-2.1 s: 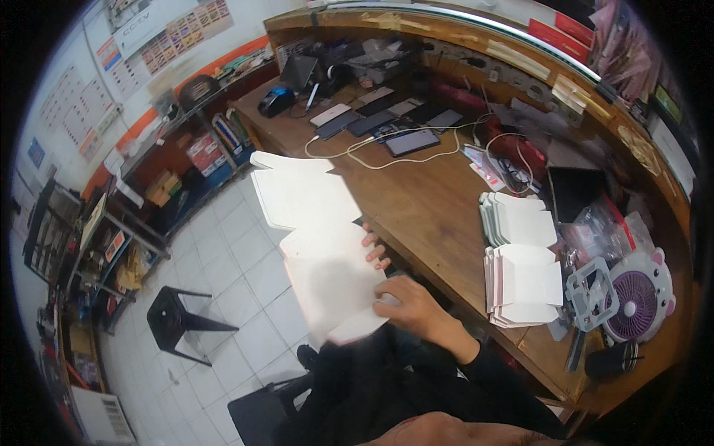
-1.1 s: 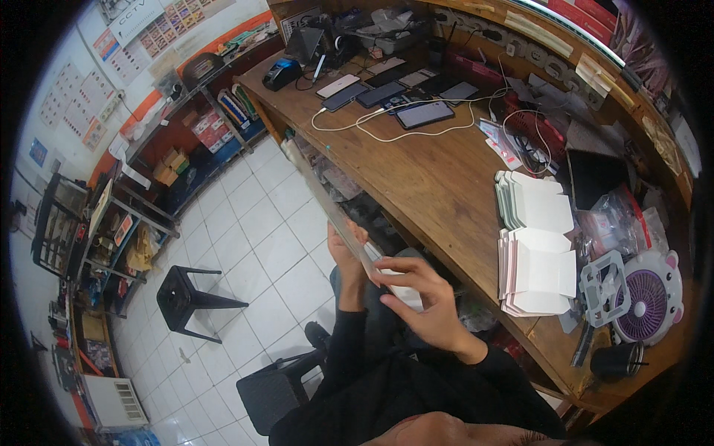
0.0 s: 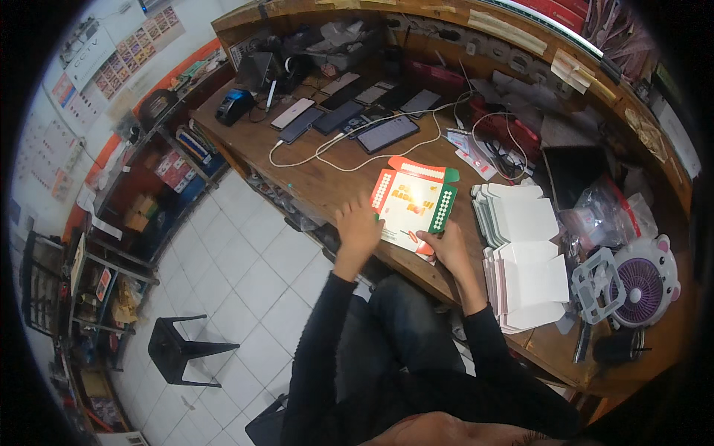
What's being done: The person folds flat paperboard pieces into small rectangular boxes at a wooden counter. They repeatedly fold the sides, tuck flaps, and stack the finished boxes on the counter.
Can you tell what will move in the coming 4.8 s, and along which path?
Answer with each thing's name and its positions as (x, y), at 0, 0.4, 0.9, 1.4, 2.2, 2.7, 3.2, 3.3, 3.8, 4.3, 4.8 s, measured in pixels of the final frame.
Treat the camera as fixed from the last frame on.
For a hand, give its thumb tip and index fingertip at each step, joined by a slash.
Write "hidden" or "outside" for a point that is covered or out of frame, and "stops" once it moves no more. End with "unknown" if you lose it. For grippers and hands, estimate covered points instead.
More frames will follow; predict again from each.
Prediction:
printed paperboard box blank: (411, 206) (421, 203) (360, 240) (375, 235) (406, 228) (407, 230) (414, 229) (412, 230) (349, 208) (376, 235) (381, 234)
left hand: (386, 219)/(367, 190) (422, 198)/(410, 173) (363, 257)/(360, 253) (373, 251)/(374, 250) (339, 262)/(364, 253) (353, 248)/(358, 243) (357, 246)/(360, 241) (354, 246)/(357, 241) (290, 269)/(299, 259) (332, 264)/(325, 247) (363, 253)/(353, 235)
right hand: (418, 235)/(425, 232) (427, 237)/(428, 239) (417, 256)/(410, 252) (404, 275)/(399, 256) (387, 231)/(383, 237) (379, 270)/(373, 255) (370, 230)/(377, 218) (367, 222)/(372, 212) (421, 219)/(434, 210) (420, 257)/(404, 245) (412, 235)/(417, 224)

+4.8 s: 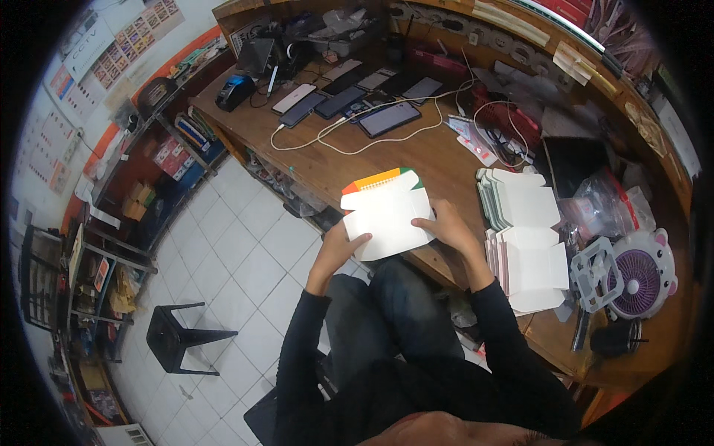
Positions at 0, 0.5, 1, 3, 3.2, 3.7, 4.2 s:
printed paperboard box blank: (386, 217) (401, 228) (392, 253) (518, 248) (514, 246) (435, 263) (377, 315)
stack of flat paperboard blanks: (522, 236) (522, 236) (522, 236) (521, 246) (522, 251) (457, 278) (372, 321)
left hand: (369, 235)/(359, 218) (376, 248)/(370, 241) (359, 253)/(354, 245) (469, 248)/(466, 248) (484, 242)/(476, 242) (399, 298)/(387, 274) (384, 374)/(385, 372)
right hand: (417, 219)/(422, 209) (379, 200)/(372, 188) (382, 238)/(383, 199) (541, 230)/(557, 218) (529, 225)/(544, 216) (482, 273)/(501, 215) (403, 307)/(401, 282)

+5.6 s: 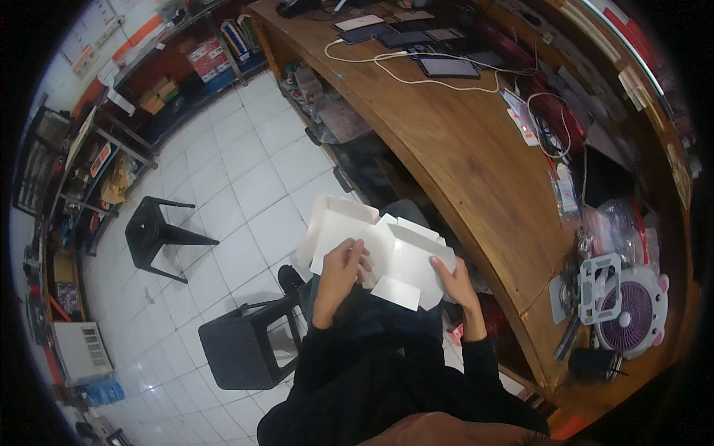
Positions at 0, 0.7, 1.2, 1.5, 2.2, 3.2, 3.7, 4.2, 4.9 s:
printed paperboard box blank: (382, 251) (331, 217) (320, 246) (312, 251) (315, 297) (369, 239) (390, 231) (381, 194) (398, 215)
left hand: (360, 242)/(367, 251) (350, 241)/(350, 228) (352, 270)/(325, 244) (348, 258)/(327, 236) (351, 282)/(332, 261) (320, 244)/(311, 229) (324, 243)/(331, 211) (342, 240)/(325, 210) (359, 249)/(359, 242)
right hand: (430, 262)/(430, 253) (372, 280)/(364, 252) (376, 254)/(384, 245) (371, 263)/(378, 249) (380, 262)/(384, 252) (401, 218)/(409, 212) (384, 225)/(392, 215) (354, 261)/(357, 239) (361, 260)/(355, 238)

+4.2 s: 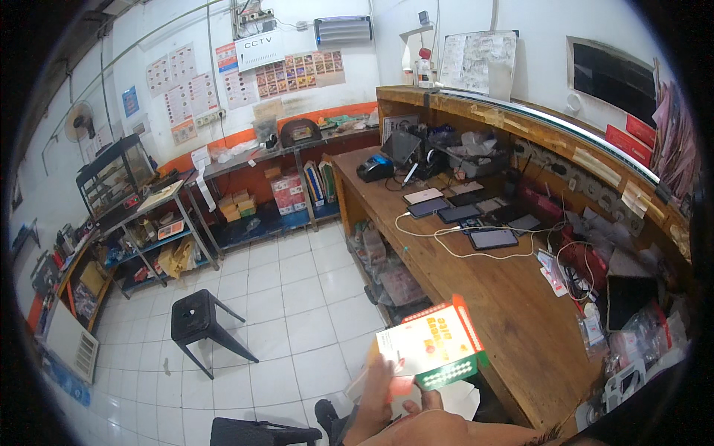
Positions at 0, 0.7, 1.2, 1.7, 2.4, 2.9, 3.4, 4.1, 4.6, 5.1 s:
printed paperboard box blank: (430, 348) (441, 364) (404, 375) (406, 375) (401, 376) (403, 372) (406, 375) (409, 393) (428, 386) (392, 365)
left hand: (391, 380)/(382, 355) (405, 388)/(406, 382) (402, 396)/(410, 381) (410, 399)/(408, 393) (408, 391)/(406, 386) (414, 395)/(415, 390) (418, 398)/(419, 393) (408, 395)/(410, 388) (407, 407)/(407, 392) (386, 381)/(383, 375)
right hand: (397, 399)/(403, 383) (406, 395)/(404, 379) (419, 400)/(419, 389) (417, 406)/(418, 398) (426, 403)/(428, 394) (421, 404)/(419, 395) (420, 399)/(426, 387) (428, 383)/(433, 381) (408, 388)/(413, 382) (394, 393)/(406, 369)

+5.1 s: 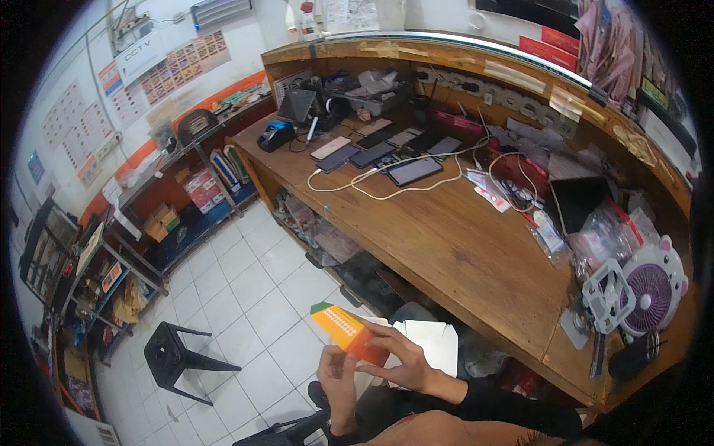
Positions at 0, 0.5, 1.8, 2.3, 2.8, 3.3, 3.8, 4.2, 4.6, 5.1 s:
printed paperboard box blank: (351, 338) (341, 342) (337, 347) (353, 318) (370, 340) (370, 335) (365, 329) (369, 327) (384, 351) (382, 355)
left hand: (353, 355)/(348, 350) (359, 349)/(346, 333) (360, 345)/(336, 332) (314, 346)/(325, 348) (369, 352)/(352, 341) (350, 350)/(341, 353) (359, 355)/(353, 358) (362, 372)/(358, 371) (352, 359)/(350, 359) (369, 352)/(359, 344)
right hand: (366, 365)/(366, 338) (368, 350)/(368, 339) (370, 360)/(357, 348) (389, 321)/(389, 284) (378, 343)/(376, 338) (377, 362)/(375, 353) (375, 364)/(373, 356) (376, 377)/(370, 365) (380, 361)/(384, 348) (392, 348)/(390, 331)

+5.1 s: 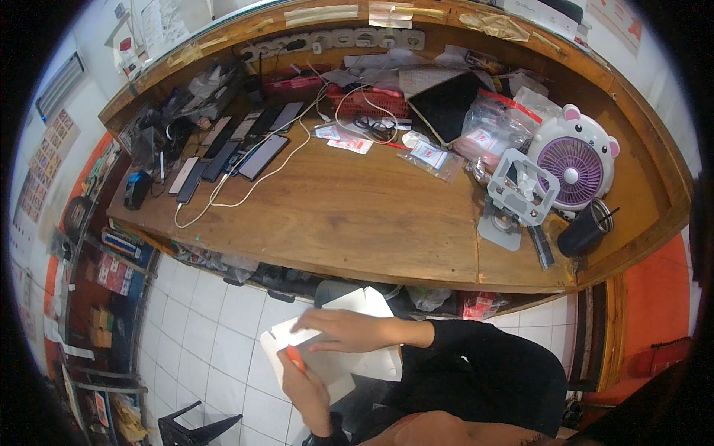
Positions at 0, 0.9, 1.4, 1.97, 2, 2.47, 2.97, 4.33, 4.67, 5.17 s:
printed paperboard box blank: (312, 357) (354, 360) (317, 343) (301, 336) (302, 339) (308, 332) (325, 336) (334, 373) (287, 294) (312, 200)
left hand: (302, 357)/(291, 353) (326, 369)/(313, 372) (280, 359)/(274, 360) (295, 365)/(291, 356) (299, 365)/(295, 356) (300, 361)/(300, 355) (320, 365)/(308, 355) (308, 356)/(293, 337) (280, 339)/(255, 323) (396, 351)/(388, 326)
right hand: (311, 351)/(300, 335) (326, 361)/(318, 355) (329, 385)/(302, 368) (316, 347)/(310, 341) (316, 345)/(311, 339) (319, 355)/(313, 350) (336, 366)/(332, 363) (319, 330)/(303, 338) (334, 277)/(312, 286) (336, 224)/(321, 178)

